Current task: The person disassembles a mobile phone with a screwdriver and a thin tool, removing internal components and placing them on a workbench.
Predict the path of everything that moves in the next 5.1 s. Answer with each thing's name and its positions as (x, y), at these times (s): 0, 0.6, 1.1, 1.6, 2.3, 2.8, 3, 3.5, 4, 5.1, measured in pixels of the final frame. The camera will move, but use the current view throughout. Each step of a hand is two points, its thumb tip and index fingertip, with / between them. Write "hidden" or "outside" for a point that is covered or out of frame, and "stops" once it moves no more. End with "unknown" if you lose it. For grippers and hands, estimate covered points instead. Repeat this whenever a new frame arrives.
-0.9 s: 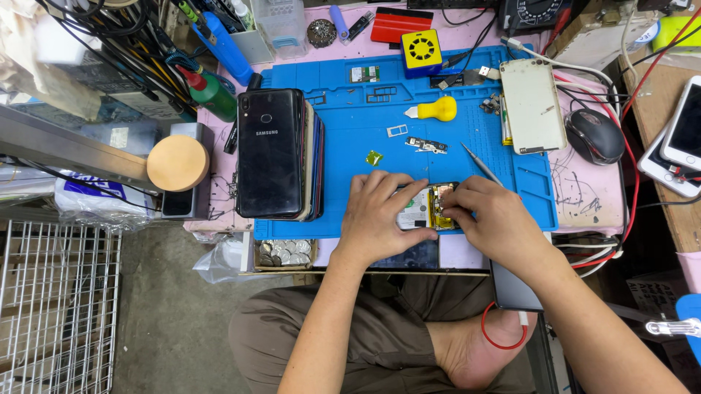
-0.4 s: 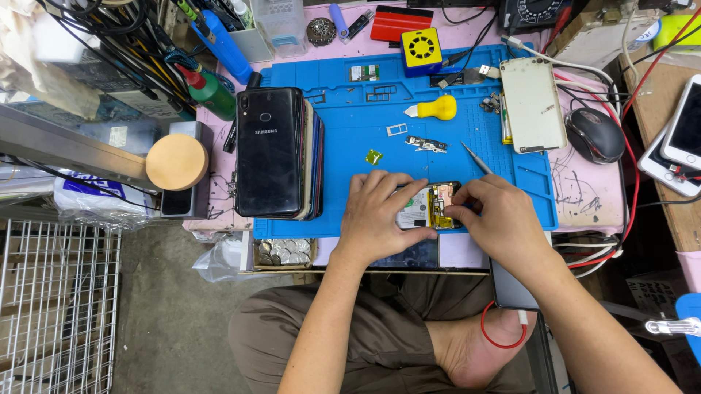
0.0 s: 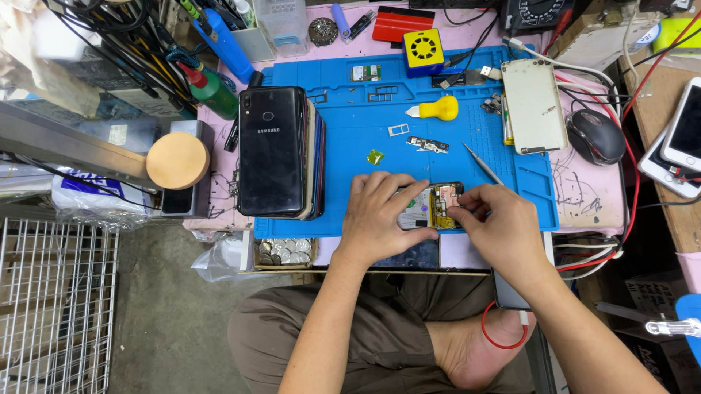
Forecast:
piece of yellow tape: (445, 221) (445, 221) (445, 221) (445, 221) (445, 221) (444, 219) (442, 219) (443, 220) (444, 219) (407, 203)
left hand: (435, 241)/(425, 184) (435, 243)/(426, 184) (436, 243)/(424, 184) (435, 235)/(430, 189) (438, 224)/(432, 213) (434, 223)/(430, 210) (431, 213)/(431, 210) (428, 214)/(432, 214) (442, 220)/(435, 212) (402, 203)/(403, 192)
right hand: (452, 210)/(463, 200) (457, 215)/(454, 212) (460, 211)/(456, 209) (459, 213)/(449, 207) (453, 210)/(450, 209) (452, 190)/(452, 188) stops

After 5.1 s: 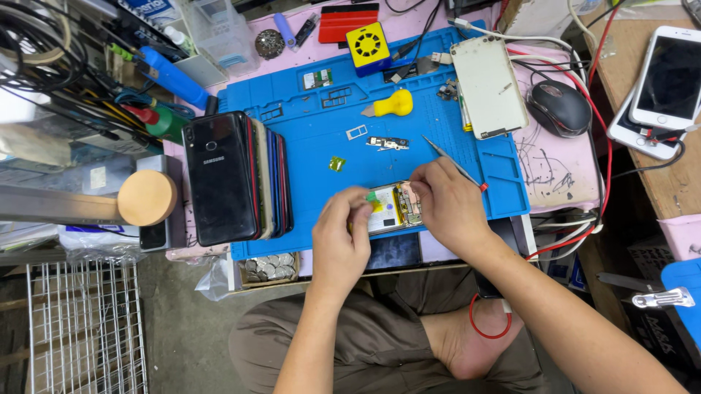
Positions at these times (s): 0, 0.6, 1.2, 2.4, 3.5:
piece of yellow tape: (375, 205) (349, 178) (327, 154) stops
small thin metal blade: hidden (411, 179) (419, 162) (440, 156) (441, 158)
left hand: (364, 208)/(363, 197) (325, 161)/(330, 144) (391, 367)/(412, 353) (364, 332)/(371, 319) (405, 379)/(410, 381)
right hand: (418, 183)/(419, 180) (419, 181)/(422, 178) (427, 168)/(430, 164) (453, 159)/(456, 157) (451, 163)/(455, 160)

